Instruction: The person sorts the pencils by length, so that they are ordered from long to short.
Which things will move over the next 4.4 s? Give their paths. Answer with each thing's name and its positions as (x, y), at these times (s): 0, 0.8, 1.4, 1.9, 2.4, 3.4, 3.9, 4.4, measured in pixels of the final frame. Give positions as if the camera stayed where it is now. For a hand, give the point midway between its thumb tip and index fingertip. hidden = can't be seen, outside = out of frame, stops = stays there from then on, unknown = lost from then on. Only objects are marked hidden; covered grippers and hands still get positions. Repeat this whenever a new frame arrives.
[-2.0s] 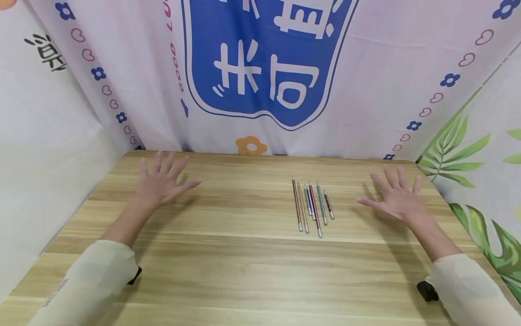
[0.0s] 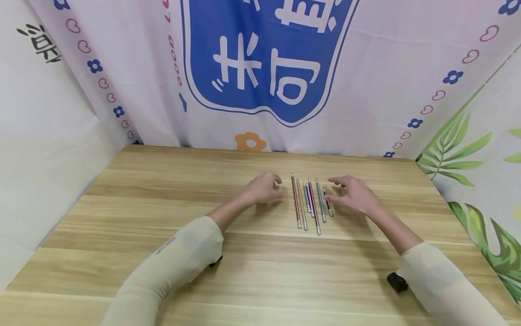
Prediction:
dark red pencil: (296, 200) (295, 201) (287, 200) (281, 199) (275, 198) (247, 194) (234, 192) (226, 192)
left hand: (275, 189) (286, 190) (280, 189) (275, 190) (272, 191) (245, 182) (232, 181) (224, 180)
right hand: (319, 187) (315, 193) (314, 204) (310, 214) stops

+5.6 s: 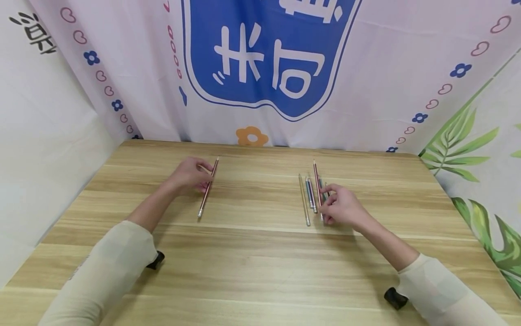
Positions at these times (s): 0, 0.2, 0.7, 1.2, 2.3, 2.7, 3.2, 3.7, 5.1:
dark red pencil: (208, 187) (206, 189) (198, 189) (192, 190) (177, 194) stops
dark red pencil: (318, 192) (317, 188) (312, 185) (310, 183) (297, 180) (290, 180) (283, 180) (275, 180) (246, 183)
left hand: (207, 176) (205, 176) (197, 177) (190, 178) (177, 183) stops
right hand: (312, 201) (311, 199) (308, 196) (304, 193) (292, 190) (285, 190) (277, 189) (269, 190) (239, 192)

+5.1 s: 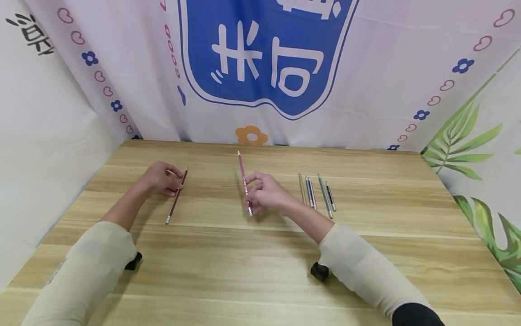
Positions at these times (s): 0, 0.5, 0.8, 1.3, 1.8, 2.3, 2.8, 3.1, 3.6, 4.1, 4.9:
dark red pencil: (245, 183) (238, 186) (233, 187) (227, 191) (219, 192) (214, 191) (210, 191) (207, 191) (204, 192) (203, 192) (198, 192)
right hand: (238, 191) (231, 194) (227, 195) (220, 196) (212, 198) (207, 195) (204, 194) (201, 192) (197, 192) (195, 192) (191, 192)

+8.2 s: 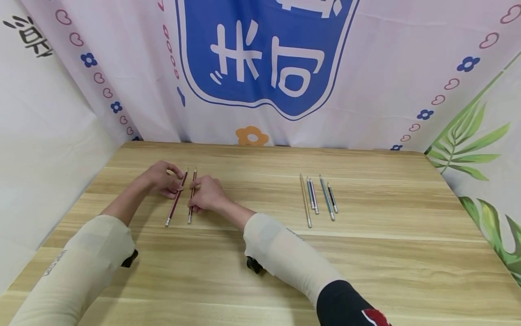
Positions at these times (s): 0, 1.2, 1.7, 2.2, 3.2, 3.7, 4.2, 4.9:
left hand: (176, 183) (176, 183) (176, 184) (177, 181) (212, 175) (234, 177) (254, 182) (279, 189)
right hand: (182, 196) (180, 196) (187, 193) (209, 190) (256, 190) (272, 191) (286, 188) (302, 189)

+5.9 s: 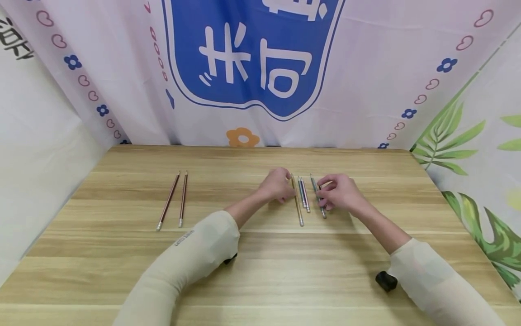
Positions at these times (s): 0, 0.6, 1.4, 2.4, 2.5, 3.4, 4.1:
yellow pencil: (297, 199) (292, 199) (267, 196) (245, 196) (243, 195) (229, 194) (222, 193)
teal pencil: (318, 196) (318, 196) (315, 197) (311, 199) (311, 197) (309, 191) (300, 188)
left hand: (285, 186) (285, 191) (264, 189) (247, 185) (246, 185) (229, 182) (221, 181)
right hand: (310, 189) (312, 193) (310, 195) (308, 198) (307, 198) (300, 189) (293, 187)

